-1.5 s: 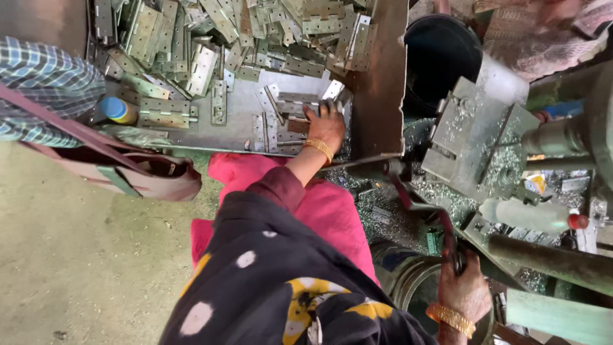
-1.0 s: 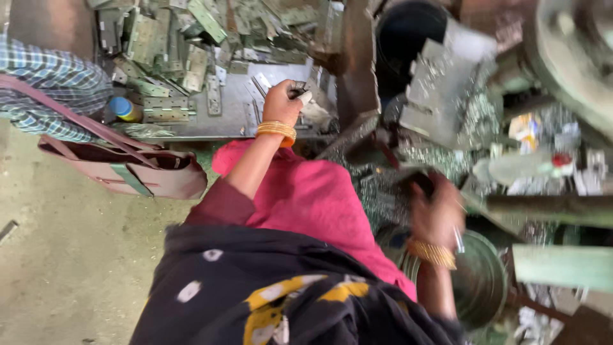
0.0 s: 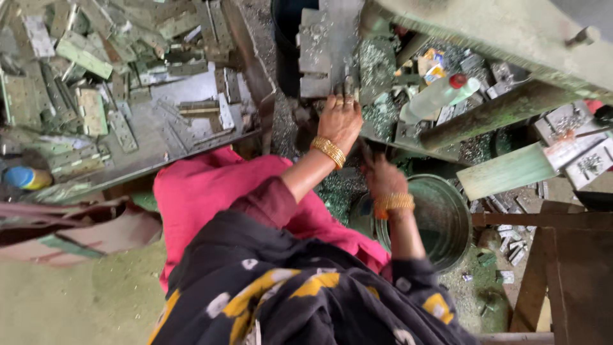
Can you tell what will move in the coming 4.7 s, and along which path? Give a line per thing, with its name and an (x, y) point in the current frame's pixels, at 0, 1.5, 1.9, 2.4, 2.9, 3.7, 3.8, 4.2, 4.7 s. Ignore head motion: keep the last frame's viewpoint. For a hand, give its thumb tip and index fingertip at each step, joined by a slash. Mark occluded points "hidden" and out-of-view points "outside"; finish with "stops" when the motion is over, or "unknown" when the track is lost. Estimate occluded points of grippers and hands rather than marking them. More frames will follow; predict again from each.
bent metal lever handle: (366, 153) (364, 153) (361, 148) (366, 154) (365, 153) (364, 153) (361, 166) (359, 164) (362, 155)
steel butt hinge: (345, 86) (343, 39) hidden hidden hidden hidden hidden hidden hidden
steel butt hinge: hidden hidden (341, 72) (348, 72) (345, 68) (345, 49) (344, 48) (345, 40) (351, 44)
left hand: (356, 108)/(353, 98) (345, 77)/(342, 71) (343, 100)/(337, 87) (362, 93)/(356, 96) (350, 89)/(345, 93) (348, 87)/(340, 91) (348, 77)/(342, 73) (348, 83)/(342, 73) (235, 113)/(231, 107)
right hand: (366, 169)/(368, 148) (367, 174)/(373, 173) (370, 166)/(376, 163) (369, 165)/(375, 160) (363, 170)/(371, 167) (366, 177)/(371, 175) (364, 177)/(372, 175) (366, 179)/(368, 178) (366, 183)/(372, 185)

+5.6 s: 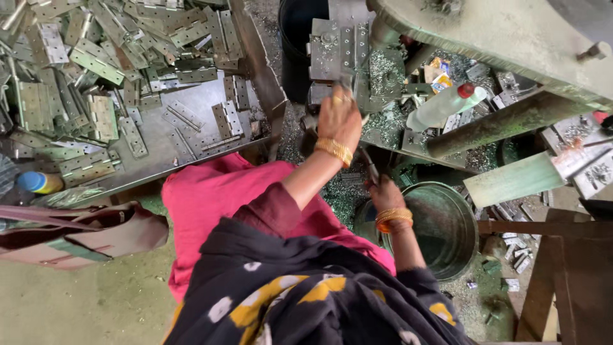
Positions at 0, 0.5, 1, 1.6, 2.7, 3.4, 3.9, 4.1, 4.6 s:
steel butt hinge: (354, 48) (354, 35) (352, 38) (351, 15) hidden hidden hidden hidden hidden
steel butt hinge: (345, 88) (346, 79) (342, 73) (348, 48) (351, 20) hidden hidden hidden hidden
steel butt hinge: hidden hidden hidden hidden (352, 88) (347, 64) (342, 56) (338, 56) (344, 54)
left hand: (348, 111)/(344, 97) (350, 105)/(345, 109) (345, 100)/(342, 98) (352, 77)/(347, 74) (352, 116)/(346, 113) (358, 92)/(351, 89) (351, 92)/(346, 89) (346, 95)/(340, 85) (352, 75)/(346, 65)
right hand: (368, 181)/(376, 178) (364, 178)/(372, 179) (368, 174)/(376, 179) (370, 181)/(378, 181) (375, 171)/(378, 166) (368, 179)/(370, 183) (368, 183)/(371, 186) (375, 181)/(377, 181) (365, 181)/(374, 184)

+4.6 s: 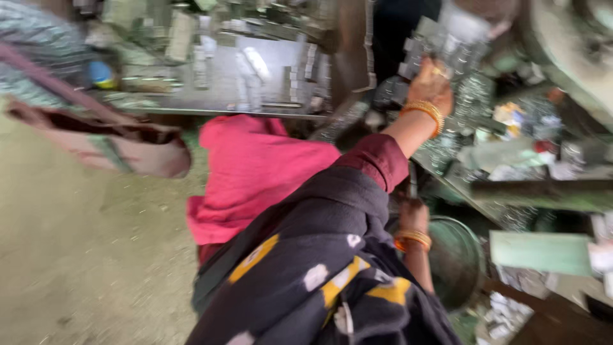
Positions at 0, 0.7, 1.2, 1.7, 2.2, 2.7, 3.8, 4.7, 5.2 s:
bent metal lever handle: (412, 177) (415, 173) (410, 177) (425, 166) (418, 175) (411, 180) (419, 173) (418, 179) (410, 180)
steel butt hinge: (450, 58) (466, 55) (466, 55) hidden hidden hidden hidden hidden hidden
steel butt hinge: (292, 84) (296, 73) (436, 99) (465, 62) (474, 53) (476, 45) (490, 16) stops
steel butt hinge: hidden hidden hidden (433, 94) (438, 89) (437, 82) (440, 103) (449, 83) (452, 72)
left hand: (445, 81)/(442, 69) (302, 75)/(302, 81) (420, 102)/(422, 81) (434, 112)/(429, 109) (440, 117)/(428, 110) (443, 106)/(444, 99) (421, 124)/(427, 113) (444, 105)/(432, 107) (442, 106)/(434, 107)
right hand: (404, 190)/(410, 196) (409, 194)/(414, 201) (403, 194)/(408, 196) (421, 183)/(431, 190) (413, 194)/(414, 198) (416, 188)/(421, 195) (421, 188)/(421, 189) (411, 193)/(414, 193) (411, 193)/(413, 192)

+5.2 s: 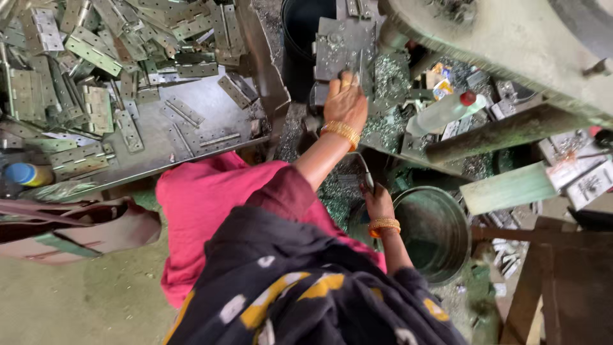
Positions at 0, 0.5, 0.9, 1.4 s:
bent metal lever handle: (366, 171) (372, 172) (370, 159) (372, 162)
steel butt hinge: (357, 65) (362, 60) (353, 40) (351, 51)
left hand: (361, 97)/(356, 100) (359, 94)/(356, 90) (363, 78)/(357, 71) (352, 80)/(352, 71)

